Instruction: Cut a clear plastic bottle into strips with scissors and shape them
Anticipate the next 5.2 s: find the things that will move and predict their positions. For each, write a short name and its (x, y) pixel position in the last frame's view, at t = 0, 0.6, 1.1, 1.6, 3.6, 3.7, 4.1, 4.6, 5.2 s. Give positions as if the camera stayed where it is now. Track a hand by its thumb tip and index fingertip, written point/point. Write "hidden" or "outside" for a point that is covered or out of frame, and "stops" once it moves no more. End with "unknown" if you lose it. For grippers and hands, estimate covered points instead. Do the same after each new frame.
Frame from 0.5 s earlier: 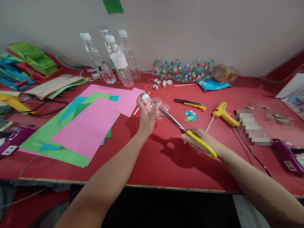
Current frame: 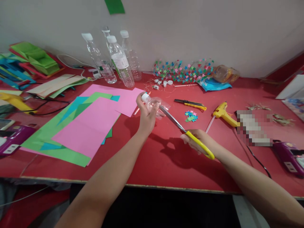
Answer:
yellow-handled scissors: (187, 132) (187, 132) (186, 133) (187, 133) (187, 133) (187, 132) (186, 132) (185, 131) (190, 125)
clear plastic bottle top with white cap: (154, 106) (156, 105) (156, 105) (158, 106) hidden (160, 107) (159, 107) (158, 107) (165, 110)
left hand: (159, 103)/(146, 94) (160, 106)/(148, 92) (159, 105)/(148, 91) (163, 109)/(152, 93) unknown
right hand: (178, 136)/(188, 144) (178, 138)/(188, 144) (178, 138)/(188, 145) (178, 138)/(187, 145) (178, 135)/(187, 145) (177, 135)/(187, 145) (175, 136)/(187, 145) (178, 135)/(186, 145) (181, 128)/(191, 134)

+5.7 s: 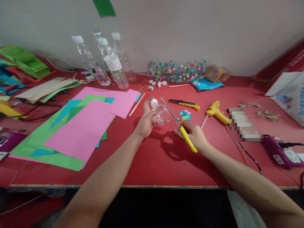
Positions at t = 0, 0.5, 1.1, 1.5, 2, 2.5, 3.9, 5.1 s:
yellow-handled scissors: (181, 127) (181, 127) (181, 127) (179, 132) (179, 134) stops
clear plastic bottle top with white cap: (160, 112) (160, 113) (157, 113) (146, 106) (146, 106) (148, 108) stops
left hand: (159, 111)/(153, 97) (157, 110)/(154, 99) (160, 108)/(151, 97) (147, 101)/(139, 94) (147, 100)/(141, 96) (150, 102)/(143, 97) (151, 105)/(142, 92) (151, 110)/(143, 92)
right hand: (173, 129)/(186, 133) (173, 130)/(185, 134) (172, 130)/(185, 134) (171, 142)/(180, 141) (171, 140)/(183, 145) (171, 139)/(182, 145) (171, 139)/(179, 145) (170, 139)/(179, 146)

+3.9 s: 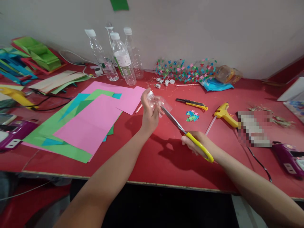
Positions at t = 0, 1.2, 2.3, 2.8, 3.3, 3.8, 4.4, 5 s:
right hand: (178, 138)/(186, 146) (177, 138)/(186, 146) (178, 136)/(187, 145) (179, 135)/(187, 144) (179, 135)/(188, 144) (178, 134)/(189, 145) (178, 134)/(189, 144) (181, 132)/(185, 145)

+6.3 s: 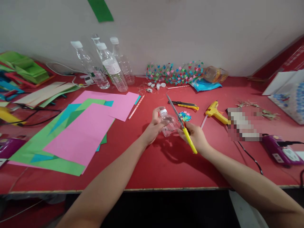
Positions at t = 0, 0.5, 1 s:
yellow-handled scissors: (183, 127) (180, 132) (177, 132)

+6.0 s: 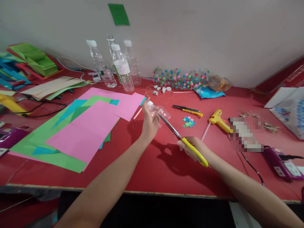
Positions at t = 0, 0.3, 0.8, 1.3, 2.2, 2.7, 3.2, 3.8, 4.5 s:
yellow-handled scissors: (182, 139) (184, 139) (184, 138) (184, 139) (184, 139) (185, 138) (184, 138) (188, 132) (189, 132)
clear plastic bottle top with white cap: (158, 113) (162, 114) (162, 114) (162, 114) (164, 115) (163, 116) (162, 115) (159, 114) (174, 127)
left hand: (158, 112)/(152, 99) (162, 115)/(156, 102) (162, 117)/(156, 100) (163, 117)/(158, 100) (162, 117)/(157, 101) (162, 117)/(159, 101) (162, 117)/(158, 101) (162, 114)/(151, 101) (171, 126)/(175, 111)
right hand: (174, 144)/(183, 151) (177, 142)/(183, 151) (176, 142)/(183, 150) (176, 142)/(183, 151) (177, 142)/(182, 151) (176, 143)/(185, 151) (176, 144)/(185, 150) (178, 137)/(187, 141) (183, 134)/(192, 138)

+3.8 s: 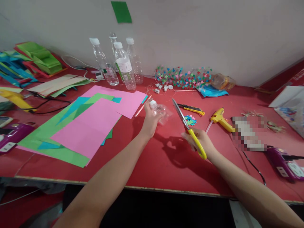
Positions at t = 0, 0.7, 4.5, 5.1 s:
yellow-handled scissors: (189, 130) (190, 130) (185, 139) (185, 139)
clear plastic bottle top with white cap: (161, 112) (175, 125) (158, 110) hidden
left hand: (163, 111)/(153, 99) (172, 124)/(176, 109) (161, 109)/(152, 100) unknown
right hand: (179, 134)/(188, 139) (184, 132)/(193, 136) (176, 144)/(185, 151) (177, 143)/(184, 151)

